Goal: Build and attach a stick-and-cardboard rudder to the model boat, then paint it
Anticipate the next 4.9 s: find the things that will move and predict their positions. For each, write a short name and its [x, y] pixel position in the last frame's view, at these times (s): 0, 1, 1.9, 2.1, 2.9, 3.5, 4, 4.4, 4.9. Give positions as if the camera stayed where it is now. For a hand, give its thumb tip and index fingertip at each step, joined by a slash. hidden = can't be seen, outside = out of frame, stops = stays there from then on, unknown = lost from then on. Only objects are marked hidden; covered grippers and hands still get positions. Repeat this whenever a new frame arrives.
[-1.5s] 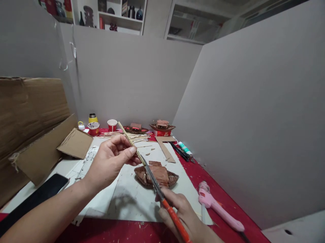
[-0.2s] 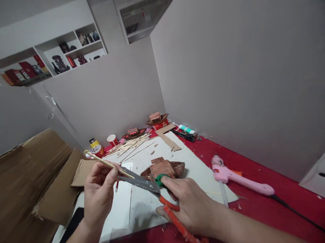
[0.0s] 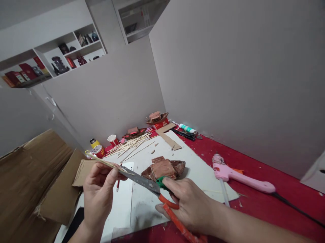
scissors with green and orange handles: [156, 189] [156, 188] [155, 192] [158, 193] [157, 229] [159, 227] stops
flat wooden stick: [109, 165] [109, 165] [111, 170] [112, 173] [107, 199] [134, 218] [143, 219] [114, 172] [140, 179]
thin wood sliver: hidden hidden hidden hidden hidden hidden [153, 214] [220, 221] hidden
left hand: [115, 168]/[115, 166] [109, 162]/[108, 161] [109, 164]/[109, 166] [110, 166]/[110, 169] [100, 180]/[105, 184] [133, 217]/[135, 223] [142, 203]/[146, 206] [116, 166]/[116, 169] [142, 172]/[144, 174]
right hand: [158, 204]/[167, 199] [158, 202]/[169, 200] [156, 212]/[167, 210] [154, 216]/[169, 214] [164, 237]/[167, 227] outside outside unknown

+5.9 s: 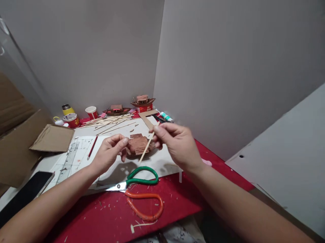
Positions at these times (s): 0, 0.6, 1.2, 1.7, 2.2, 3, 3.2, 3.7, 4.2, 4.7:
flat wooden stick: [148, 144] [123, 139] [116, 135] [118, 136] [118, 137] [111, 142] [115, 145] [116, 147] [129, 149] [121, 144]
pink hot glue gun: [207, 163] [207, 163] [184, 153] [218, 134] [178, 144] [157, 136] [157, 138] [161, 139] [164, 144] [167, 137]
left hand: [130, 139]/[128, 147] [129, 140]/[125, 140] [123, 135]/[119, 136] [123, 134]/[118, 138] [124, 135]/[120, 139] [113, 139]/[113, 139] [116, 141]/[113, 142] [119, 142]/[115, 147] [134, 144]/[128, 149] [122, 141]/[122, 144]
right hand: [154, 125]/[153, 134] [177, 139]/[173, 135] [193, 158]/[187, 152] [209, 144]/[207, 140] [175, 149]/[170, 156] [153, 144]/[153, 156] [152, 146]/[154, 158] [150, 151]/[151, 154] [148, 156]/[148, 160] [152, 148]/[152, 154]

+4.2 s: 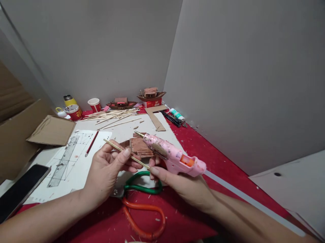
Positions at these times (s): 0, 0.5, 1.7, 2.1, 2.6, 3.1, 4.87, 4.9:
flat wooden stick: [127, 155] [117, 148] [122, 162] [122, 157] [124, 157] [126, 156] [115, 157] [114, 153]
pink hot glue gun: [174, 156] [179, 148] [174, 149] [174, 149] [178, 147] [176, 148] [191, 172] [190, 176]
left hand: [132, 150]/[125, 154] [119, 144]/[119, 146] [126, 155]/[124, 150] [126, 151]/[127, 145] [126, 155]/[127, 145] [129, 154]/[129, 148] [116, 150]/[117, 147] [116, 150]/[117, 147]
right hand: [150, 166]/[150, 169] [156, 155]/[156, 161] [153, 155]/[156, 169] [153, 156]/[156, 168] [156, 153]/[157, 167] [154, 155]/[155, 166] [175, 174]/[184, 175] [173, 178]/[182, 178]

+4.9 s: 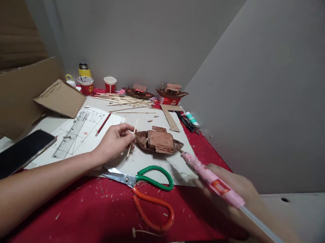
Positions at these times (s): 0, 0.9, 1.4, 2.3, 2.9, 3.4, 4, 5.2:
flat wooden stick: [132, 138] [130, 139] [132, 142] [135, 143] [138, 147] [141, 149] [142, 151] [137, 150]
pink hot glue gun: [212, 180] [166, 168] [165, 167] [170, 170] [174, 172] [175, 174] [176, 174] hidden
left hand: [135, 136]/[136, 133] [134, 136]/[134, 135] [135, 138]/[134, 136] [138, 141]/[137, 138] [143, 145]/[143, 139] [147, 149]/[148, 142] [148, 150]/[149, 142] [143, 149]/[141, 142]
right hand: [194, 178]/[200, 180] [158, 171]/[167, 173] [158, 169]/[166, 173] unknown

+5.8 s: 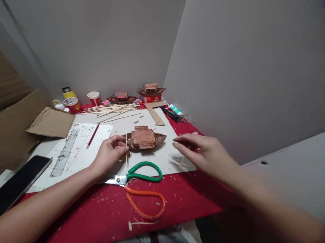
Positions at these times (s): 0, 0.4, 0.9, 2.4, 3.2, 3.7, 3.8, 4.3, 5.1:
flat wooden stick: [127, 149] [129, 148] [129, 147] [128, 143] [128, 145] [128, 145] [128, 145] [128, 140] [128, 141]
left hand: [131, 147]/[128, 142] [132, 147]/[129, 143] [130, 148]/[131, 144] [128, 145]/[131, 144] [121, 140]/[122, 140] [127, 149]/[125, 147] [128, 151]/[125, 148] [127, 149]/[128, 146] [126, 148]/[133, 148]
right hand: [176, 144]/[174, 144] [141, 144]/[138, 143] [130, 142]/[133, 144] [130, 138]/[131, 142] [164, 126]/[161, 126] [161, 136]/[157, 128] [155, 136]/[151, 130] [126, 144]/[132, 142] [127, 141]/[131, 144]

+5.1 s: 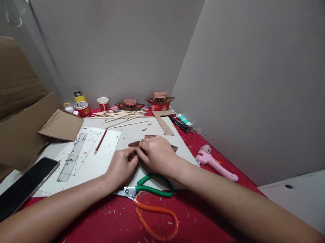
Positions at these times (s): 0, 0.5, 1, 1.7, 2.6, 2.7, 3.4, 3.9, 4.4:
brown model boat: [147, 140] [147, 140] [147, 140] [155, 148] [155, 148] [155, 148] [155, 147] [155, 147] [153, 149]
left hand: [137, 156]/[143, 157] [138, 156]/[143, 153] [140, 156]/[143, 153] [144, 156]/[143, 153] [141, 149]/[140, 152] [141, 149]/[140, 153] [143, 150]/[140, 151] [142, 151]/[139, 149] [109, 122]/[108, 119]
right hand: [137, 149]/[141, 152] [143, 142]/[148, 147] [165, 138]/[167, 145] [174, 145]/[167, 138] [170, 153]/[173, 153] [170, 154]/[172, 153] [170, 158]/[173, 154] [171, 159]/[173, 154] [169, 162]/[170, 153]

